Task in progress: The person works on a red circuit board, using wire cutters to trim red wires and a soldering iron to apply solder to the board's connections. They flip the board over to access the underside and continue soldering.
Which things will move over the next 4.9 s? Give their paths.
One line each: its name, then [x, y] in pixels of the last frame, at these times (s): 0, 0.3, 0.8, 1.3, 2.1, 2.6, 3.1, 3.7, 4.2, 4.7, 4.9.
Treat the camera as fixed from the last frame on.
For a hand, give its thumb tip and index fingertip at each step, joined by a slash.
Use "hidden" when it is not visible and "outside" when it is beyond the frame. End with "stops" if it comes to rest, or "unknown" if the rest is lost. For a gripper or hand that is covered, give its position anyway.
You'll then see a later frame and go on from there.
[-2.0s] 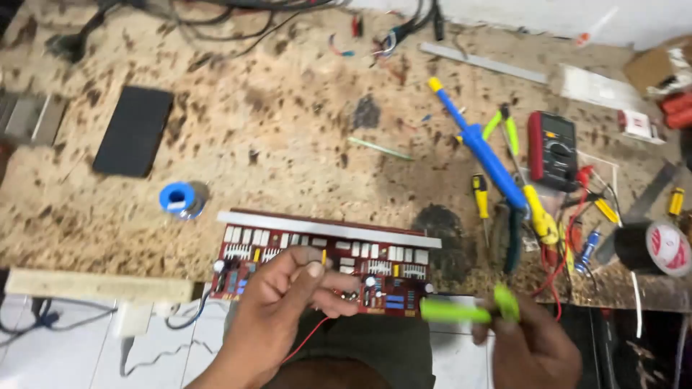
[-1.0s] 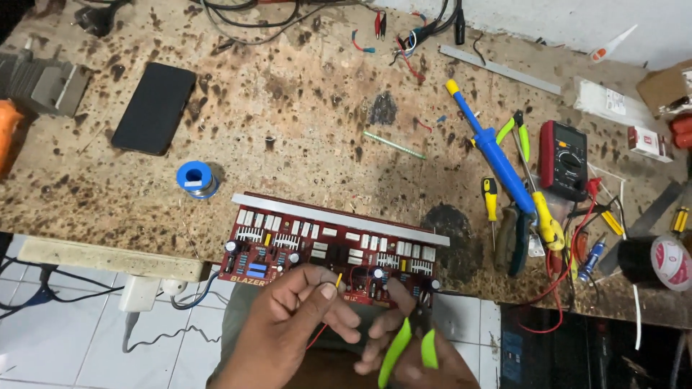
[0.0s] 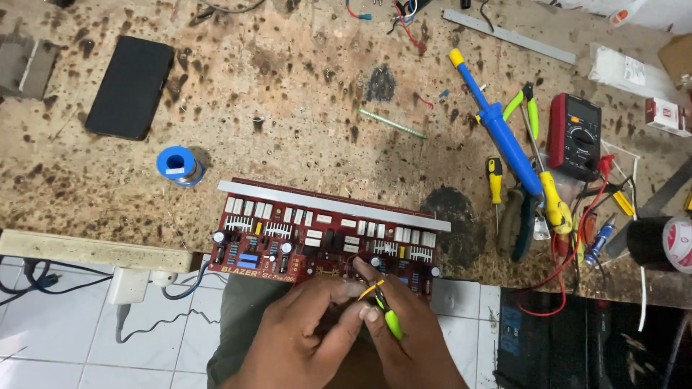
green-handled wire cutters: [388, 316] [381, 315] [386, 332] [385, 339] [388, 342] [385, 336] [490, 230] [493, 240] stops
short yellow wire: [370, 289] [374, 293] [378, 303] [375, 319] [378, 318] [390, 309] [385, 316] hidden hidden hidden [336, 361]
left hand: [360, 310]/[358, 296] [360, 307]/[358, 300] [351, 322]/[360, 308] [364, 321]/[368, 342] [372, 327]/[364, 343] [385, 313]/[381, 339] [376, 317]/[380, 336] [354, 370]/[340, 388] [328, 370]/[333, 370] [324, 366]/[331, 361] [329, 368]/[316, 373]
right hand: [367, 304]/[357, 260] [369, 306]/[374, 259] [367, 326]/[356, 282] [369, 330]/[374, 272] [371, 335]/[374, 273] [369, 332]/[376, 290] [480, 226]/[501, 201] [353, 386]/[343, 359] [337, 378]/[340, 370] [350, 366]/[341, 356] [356, 356]/[344, 355]

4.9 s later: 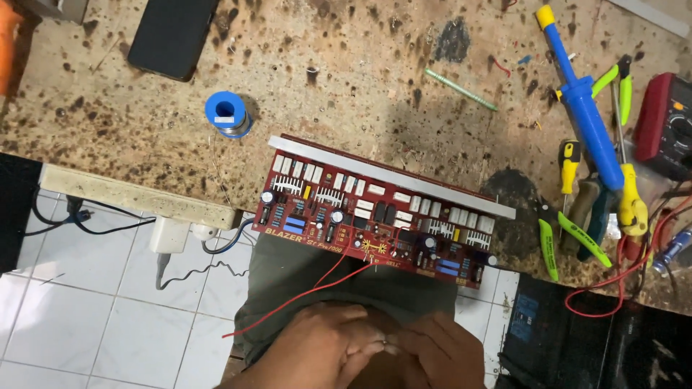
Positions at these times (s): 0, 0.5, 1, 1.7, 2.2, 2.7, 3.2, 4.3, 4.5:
short yellow wire: [386, 343] [383, 338] [402, 335] [415, 338] [395, 324] [386, 328] hidden [438, 327] [451, 289]
left hand: [379, 349]/[364, 352] [376, 335]/[359, 344] [393, 334]/[404, 324] [403, 342]/[414, 325] [391, 330]/[391, 328] [387, 331]/[391, 327] [407, 321]/[409, 325] [430, 320]/[430, 336] [411, 293]/[418, 295]
right hand: [408, 340]/[393, 336] [392, 336]/[394, 339] [415, 327]/[408, 341] [429, 337]/[415, 340] [450, 330]/[442, 363] [408, 352]/[388, 329] [453, 316]/[439, 320] [447, 332]/[445, 321] [463, 301]/[460, 287]

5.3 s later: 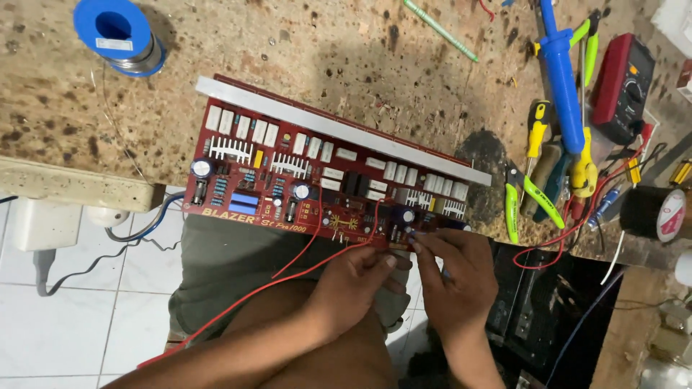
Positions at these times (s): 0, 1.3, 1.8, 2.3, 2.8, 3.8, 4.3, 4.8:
short yellow wire: [410, 240] [399, 243] [397, 243] [398, 247] [402, 247] [412, 348] [414, 355] [420, 354]
left hand: [393, 258]/[405, 257] [393, 251]/[405, 250] [393, 251]/[402, 256] [392, 252]/[399, 260] [395, 251]/[387, 273] [391, 347]/[389, 331] [397, 354]/[378, 349] [404, 354]/[407, 360]
right hand: [418, 243]/[421, 237] [409, 242]/[419, 246] [402, 242]/[409, 240] [408, 249]/[422, 229] [413, 245]/[416, 238] [426, 345]/[413, 343] [444, 351]/[425, 341] [430, 362]/[424, 345]

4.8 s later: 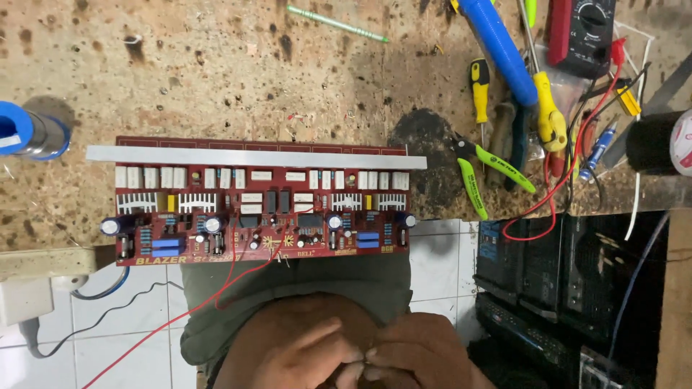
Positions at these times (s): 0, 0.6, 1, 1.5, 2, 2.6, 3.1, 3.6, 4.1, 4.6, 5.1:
short yellow wire: [364, 362] [380, 338] [380, 347] [375, 352] [375, 341] [352, 249] [342, 249] [339, 248] [333, 248] stops
left hand: [344, 365]/[349, 371] [346, 347]/[334, 362] [356, 350]/[362, 347] [360, 348]/[361, 366] [373, 336]/[369, 350] [345, 270]/[354, 269] [338, 260]/[346, 276] [336, 257]/[344, 278] [339, 258]/[343, 280] [338, 256]/[343, 273] [340, 255]/[334, 278]
right hand: [377, 369]/[373, 352] [396, 339]/[391, 338] [377, 348]/[379, 352] [380, 375]/[387, 320] [381, 349]/[379, 337] [358, 254]/[359, 252] [348, 248]/[351, 247] [348, 248]/[348, 246] [341, 248]/[345, 240] stops

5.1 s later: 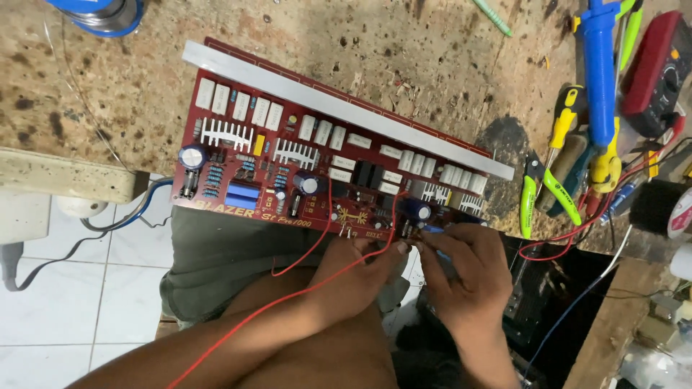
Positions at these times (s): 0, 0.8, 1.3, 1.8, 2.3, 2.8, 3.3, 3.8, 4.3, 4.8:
short yellow wire: [411, 239] [462, 220] [504, 204] [593, 107] hidden hidden hidden hidden hidden hidden
red circuit board: [339, 153] [339, 153] [375, 142] [411, 69] [414, 39] [402, 106] [417, 125] [443, 126] [435, 113] [406, 97]
left hand: [402, 246]/[392, 269] [411, 249]/[417, 250] [485, 239]/[473, 269] [468, 179]/[496, 153] [300, 41]/outside [268, 72]/[229, 15] [480, 141]/[487, 70] [608, 144]/[541, 116] [537, 113]/[519, 110] [496, 84]/[472, 75]
right hand: [420, 246]/[428, 236] [431, 250]/[437, 235] [517, 238]/[522, 199] [598, 134]/[596, 103] [609, 66]/[577, 61] [585, 127]/[548, 109] [562, 128]/[535, 119] [565, 124]/[541, 115] [559, 110]/[529, 105] [639, 160]/[609, 135]

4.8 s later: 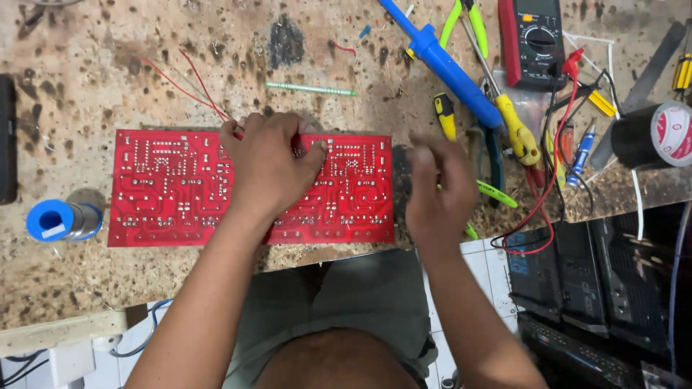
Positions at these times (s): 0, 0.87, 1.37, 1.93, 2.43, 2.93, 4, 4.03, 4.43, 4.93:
orange-handled soldering iron: hidden outside outside outside [295, 350] [281, 334] [442, 290] [444, 286] [516, 239] [438, 214]
blue spool of solder wire: [62, 220] [62, 220] [62, 220] [62, 220] [62, 220] [62, 220] [42, 236] [44, 234] [64, 231] [70, 233]
left hand: [318, 145]/[307, 145] outside outside outside [200, 331]/[185, 320] [216, 345]/[248, 350] [357, 339]/[356, 311] [360, 336]/[360, 309] [298, 258]/[297, 239] [305, 165]/[299, 174]
right hand: [424, 153]/[414, 139] [455, 223]/[431, 206] [446, 212]/[425, 195] [287, 373]/[281, 328] [297, 383]/[286, 377] [261, 377]/[274, 368] [434, 327]/[419, 307] [434, 321]/[415, 300] [503, 287]/[523, 236] [457, 235]/[454, 212]

